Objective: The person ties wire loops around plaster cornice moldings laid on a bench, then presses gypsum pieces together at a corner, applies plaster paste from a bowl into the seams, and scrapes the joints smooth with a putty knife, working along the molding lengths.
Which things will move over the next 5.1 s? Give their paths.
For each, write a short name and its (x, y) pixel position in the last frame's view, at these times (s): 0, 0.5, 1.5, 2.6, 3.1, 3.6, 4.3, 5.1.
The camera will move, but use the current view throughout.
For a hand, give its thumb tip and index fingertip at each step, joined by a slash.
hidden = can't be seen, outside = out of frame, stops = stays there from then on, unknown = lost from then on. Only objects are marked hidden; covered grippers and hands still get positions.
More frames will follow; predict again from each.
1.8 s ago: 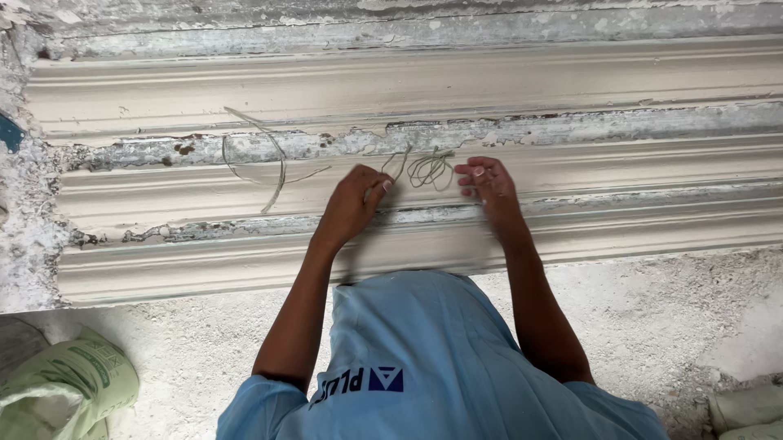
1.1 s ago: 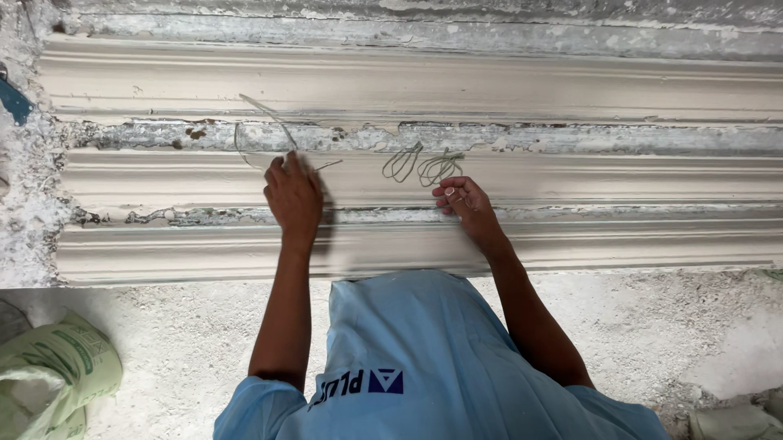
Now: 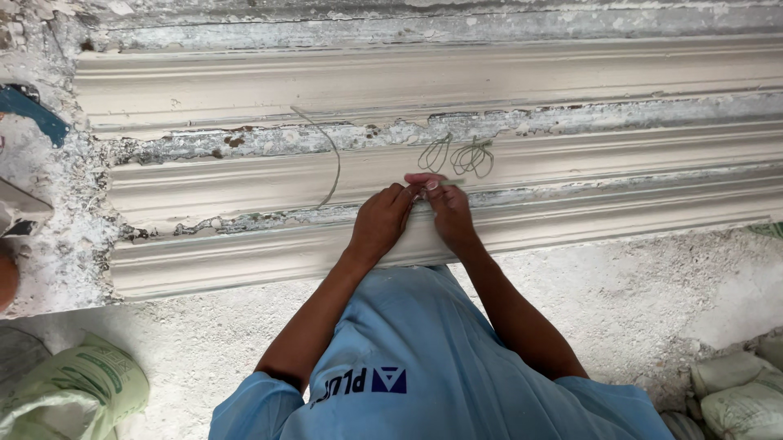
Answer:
pale green string: (414, 192) (403, 227) (411, 187) (400, 212) (400, 173) (405, 185) (422, 217) (415, 222)
left hand: (412, 203)/(414, 192) (402, 227)/(423, 209) (410, 197)/(420, 217) (366, 205)/(374, 197) (384, 191)/(386, 190) (403, 207)/(399, 202) (415, 229)/(422, 232) (410, 233)/(422, 224)
right hand: (435, 178)/(418, 173) (448, 162)/(437, 169) (417, 177)/(400, 175) (417, 190)/(404, 184) (393, 187)/(380, 182) (408, 181)/(401, 178) (421, 229)/(413, 230) (419, 227)/(416, 229)

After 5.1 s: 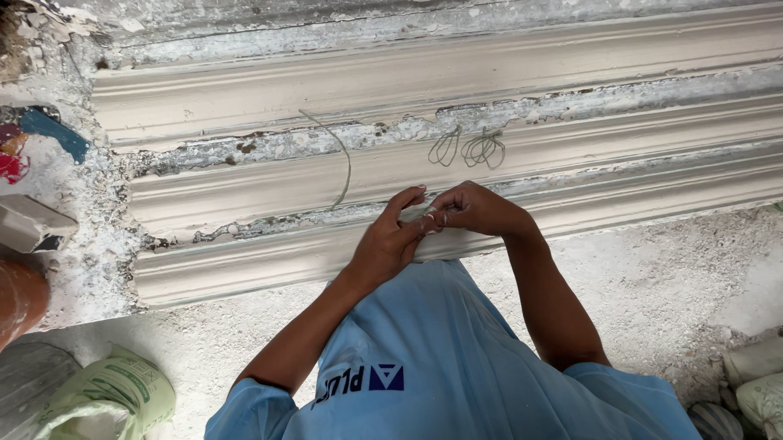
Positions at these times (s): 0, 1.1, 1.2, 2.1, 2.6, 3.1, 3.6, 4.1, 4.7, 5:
pale green string: (428, 218) (417, 202) (418, 202) (419, 196) (412, 189) (415, 193) (410, 198) (428, 186) (424, 206) (417, 199)
left hand: (424, 230)/(436, 220) (409, 195)/(408, 194) (410, 194)/(410, 195) (413, 208)/(418, 198) (405, 193)/(411, 188) (412, 198)/(411, 198) (416, 199)/(416, 190) (419, 200)/(419, 189) (408, 213)/(409, 229) (413, 227)/(420, 233)
right hand: (432, 224)/(429, 226) (415, 199)/(428, 192) (418, 197)/(430, 192) (424, 190)/(422, 186) (416, 199)/(416, 180) (417, 194)/(417, 187) (426, 190)/(423, 186) (449, 171)/(446, 167) (439, 198)/(444, 210) (434, 196)/(433, 200)

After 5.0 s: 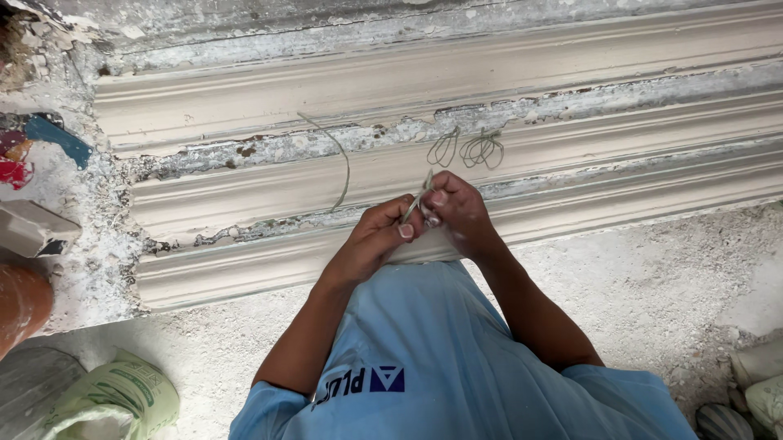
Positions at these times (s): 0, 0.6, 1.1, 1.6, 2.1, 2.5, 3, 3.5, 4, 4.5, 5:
pale green string: (417, 200) (423, 195) (412, 181) (419, 189) (417, 209) (390, 204) (424, 220) (407, 200) (412, 201) (436, 223) (396, 202)
left hand: (412, 228)/(420, 234) (415, 225)/(432, 216) (379, 186)/(397, 189) (410, 208)/(411, 207) (398, 227)/(416, 240) (374, 172)/(384, 165) (421, 249)/(417, 250) (382, 192)/(390, 182) (396, 196)/(405, 193) (415, 248)/(426, 252) (389, 180)/(380, 183)
right hand: (434, 197)/(433, 201) (444, 176)/(439, 172) (439, 181)/(446, 184) (437, 192)/(444, 188) (431, 199)/(435, 193) (416, 221)/(423, 219) (440, 204)/(446, 195) (440, 208)/(450, 205) (441, 222)/(448, 215) (441, 205)/(445, 198) (418, 221)/(427, 212)

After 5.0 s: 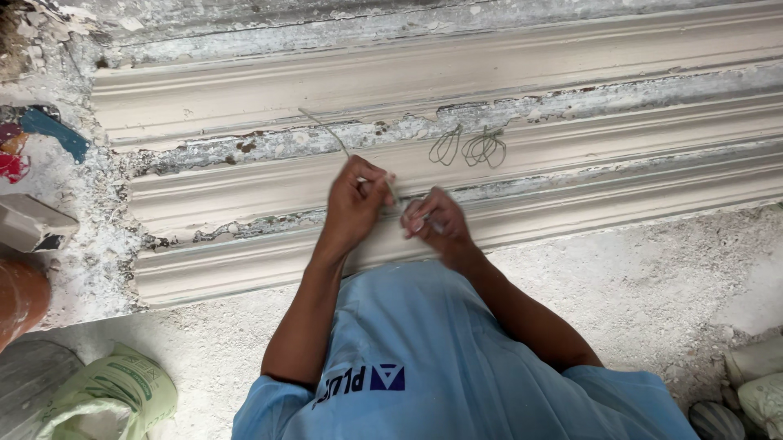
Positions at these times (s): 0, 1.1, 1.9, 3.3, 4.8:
pale green string: (396, 199) (421, 183) (409, 199) hidden hidden
pale green string: (341, 144) hidden hidden (423, 223) (447, 181)
left hand: (390, 177)/(381, 180) (414, 187)/(415, 190) (395, 193)/(389, 188) (416, 223)/(433, 212) (433, 196)/(445, 181)
right hand: (418, 219)/(427, 210) (435, 184)/(441, 182) (437, 191)/(439, 189) (439, 146)/(429, 156) (444, 185)/(436, 182)

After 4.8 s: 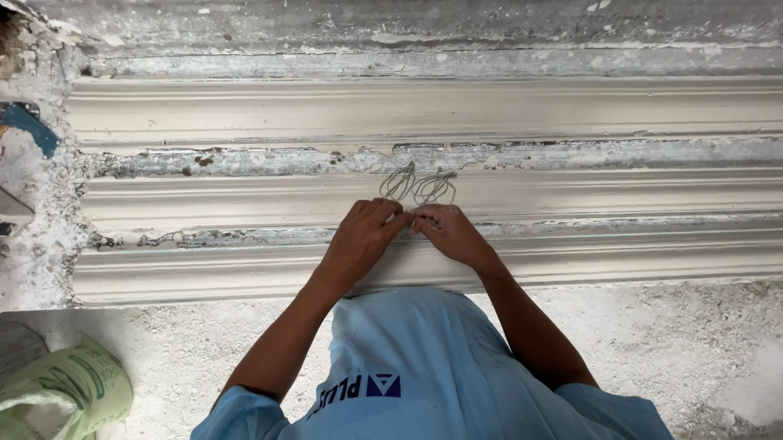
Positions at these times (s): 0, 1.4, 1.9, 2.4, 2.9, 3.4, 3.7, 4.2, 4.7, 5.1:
pale green string: (410, 216) (430, 184) (444, 247) (424, 244) (426, 235) (432, 239) (434, 225) (419, 210) (413, 205) (425, 205)
left hand: (395, 229)/(408, 216) (419, 228)/(428, 216) (435, 264)/(440, 265) (421, 258)/(427, 253) (419, 220)/(426, 227) (424, 227)/(423, 229) (427, 229)/(430, 216) (410, 213)/(418, 207) (412, 206)/(415, 207) (424, 209)/(423, 209)
right hand: (416, 220)/(410, 217) (429, 209)/(414, 207) (439, 262)/(431, 262) (426, 251)/(423, 246) (432, 229)/(436, 224) (426, 233)/(449, 235) (434, 220)/(449, 220) (429, 206)/(429, 201) (420, 214)/(422, 202) (431, 209)/(433, 204)

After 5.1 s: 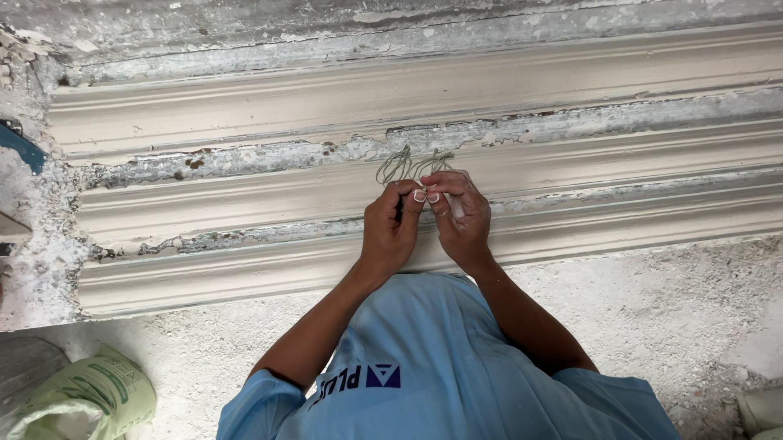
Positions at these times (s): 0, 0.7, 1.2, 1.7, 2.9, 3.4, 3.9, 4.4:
pale green string: (423, 188) (431, 191) (414, 197) (431, 219) (398, 199) (439, 203) (414, 193) (398, 206)
left hand: (423, 193)/(422, 193) (427, 200)/(427, 185) (412, 198)/(419, 198) (410, 214)/(400, 240) (381, 179)/(395, 172) (430, 232)/(428, 234) (382, 201)/(393, 208) (390, 181)/(398, 176)
right hand: (430, 192)/(431, 187) (438, 187)/(438, 183) (419, 197)/(414, 190) (462, 209)/(456, 219) (432, 218)/(432, 217) (462, 184)/(465, 180) (449, 190)/(451, 187) (425, 222)/(431, 222)

